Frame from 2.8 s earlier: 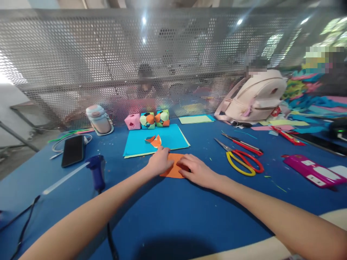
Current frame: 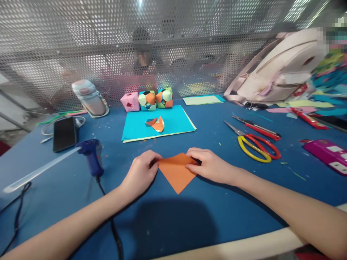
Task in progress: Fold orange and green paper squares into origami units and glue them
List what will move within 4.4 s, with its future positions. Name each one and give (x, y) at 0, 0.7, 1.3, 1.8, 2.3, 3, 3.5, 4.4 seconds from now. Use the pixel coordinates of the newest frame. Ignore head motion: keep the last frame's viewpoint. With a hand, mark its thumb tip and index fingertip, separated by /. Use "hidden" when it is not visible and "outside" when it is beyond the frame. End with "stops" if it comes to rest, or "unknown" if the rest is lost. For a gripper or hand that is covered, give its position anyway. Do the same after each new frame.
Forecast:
left hand: (156, 163)/(163, 163) (154, 162)/(161, 165) (155, 162)/(163, 166) (155, 162)/(163, 166) (155, 162)/(162, 166) (174, 189)/(190, 193) (179, 197)/(184, 201) (181, 204)/(182, 207)
right hand: (187, 164)/(188, 165) (187, 173)/(174, 171) (188, 174)/(175, 174) (189, 177)/(178, 180) (188, 178)/(178, 180) (186, 180)/(177, 180) (193, 178)/(180, 177) (194, 199)/(174, 167)

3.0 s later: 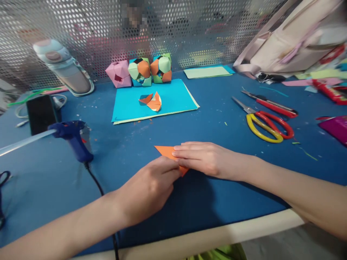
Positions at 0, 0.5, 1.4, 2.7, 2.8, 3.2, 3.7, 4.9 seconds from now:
orange paper square: (175, 157) (176, 156) (177, 157) (181, 158) (181, 159) (183, 158) (181, 144) (179, 151)
left hand: (173, 176)/(190, 179) (179, 183)/(184, 185) (180, 190)/(181, 192) (170, 168)/(181, 174) (169, 165)/(180, 173) (170, 155)/(176, 146) (164, 148)/(165, 143) (170, 151)/(171, 148)
right hand: (186, 165)/(176, 164) (194, 162)/(179, 161) (195, 183)/(172, 151) (185, 154)/(185, 152) (186, 151)/(186, 152) (188, 148)/(186, 150) (194, 132)/(186, 127) (184, 146)/(176, 138)

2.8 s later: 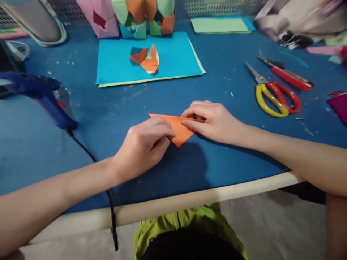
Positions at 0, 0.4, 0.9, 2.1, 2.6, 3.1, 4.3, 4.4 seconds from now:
orange paper square: (178, 129) (179, 128) (179, 110) (177, 118) (168, 109) (171, 113) (172, 117) (173, 117)
left hand: (164, 134)/(176, 142) (166, 124)/(173, 115) (159, 115)/(160, 111) (166, 117)/(167, 116) (159, 106)/(162, 111) (163, 109)/(164, 114) (164, 114)/(160, 103) (166, 114)/(164, 109)
right hand: (183, 121)/(183, 122) (186, 117)/(184, 120) (198, 93)/(188, 88) (183, 112)/(173, 104) (184, 107)/(180, 117) (179, 118)/(180, 122) (189, 122)/(189, 119) (188, 118)/(188, 117)

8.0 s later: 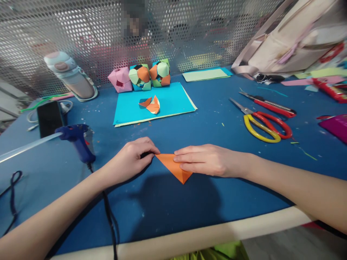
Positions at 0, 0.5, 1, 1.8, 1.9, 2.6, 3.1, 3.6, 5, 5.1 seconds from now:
left hand: (153, 152)/(161, 156) (168, 183)/(187, 184) (169, 183)/(186, 183) (172, 188)/(180, 188) (173, 189)/(180, 188) (181, 197)/(189, 189) (170, 195)/(176, 187) (168, 190)/(175, 181) (169, 181)/(165, 162) (169, 175)/(168, 159)
right hand: (192, 169)/(181, 170) (190, 169)/(179, 169) (190, 169)/(179, 169) (212, 152)/(194, 146) (216, 150)/(197, 143) (181, 218)/(165, 162) (184, 210)/(172, 156) (194, 198)/(193, 155) (182, 177)/(180, 158) (177, 172)/(176, 159)

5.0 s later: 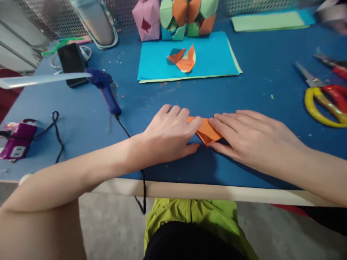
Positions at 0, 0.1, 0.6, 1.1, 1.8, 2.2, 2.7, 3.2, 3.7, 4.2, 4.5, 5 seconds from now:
orange paper square: (207, 130) (206, 131) (208, 128) (213, 122) (215, 113) (208, 115) (206, 117) (208, 116) (211, 117) (215, 118) (211, 117) (207, 114)
left hand: (194, 143)/(193, 125) (195, 138)/(195, 122) (195, 129)/(201, 119) (196, 122)/(204, 111) (207, 100)/(205, 95) (209, 108)/(204, 99) (206, 116)/(202, 97) (212, 114)/(203, 96) (203, 101)/(201, 96) (203, 99)/(206, 96) (202, 96)/(202, 92) (203, 98)/(200, 93)
right hand: (211, 140)/(209, 124) (206, 135)/(204, 124) (214, 132)/(204, 113) (226, 102)/(214, 114) (235, 90)/(221, 99) (222, 99)/(209, 101) (221, 99)/(208, 106) (224, 101)/(215, 107) (230, 91)/(217, 106) (224, 101)/(215, 108) (222, 97)/(208, 102) (224, 97)/(211, 104)

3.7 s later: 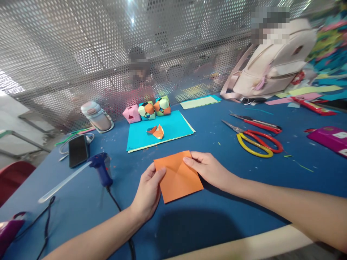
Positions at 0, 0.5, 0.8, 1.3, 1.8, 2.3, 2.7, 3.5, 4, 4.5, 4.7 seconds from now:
orange paper square: (178, 176) (180, 177) (178, 176) (176, 174) (175, 175) (176, 178) (178, 180) (177, 180) (174, 178) (178, 183) (180, 186)
left hand: (168, 168)/(169, 161) (168, 166)/(172, 162) (166, 165)/(169, 159) (168, 166)/(169, 159) (174, 173)/(171, 162) (167, 170)/(167, 161) (165, 171)/(167, 164) (165, 170)/(168, 162) (161, 167)/(163, 163) (162, 168)/(168, 164) (165, 168)/(172, 163)

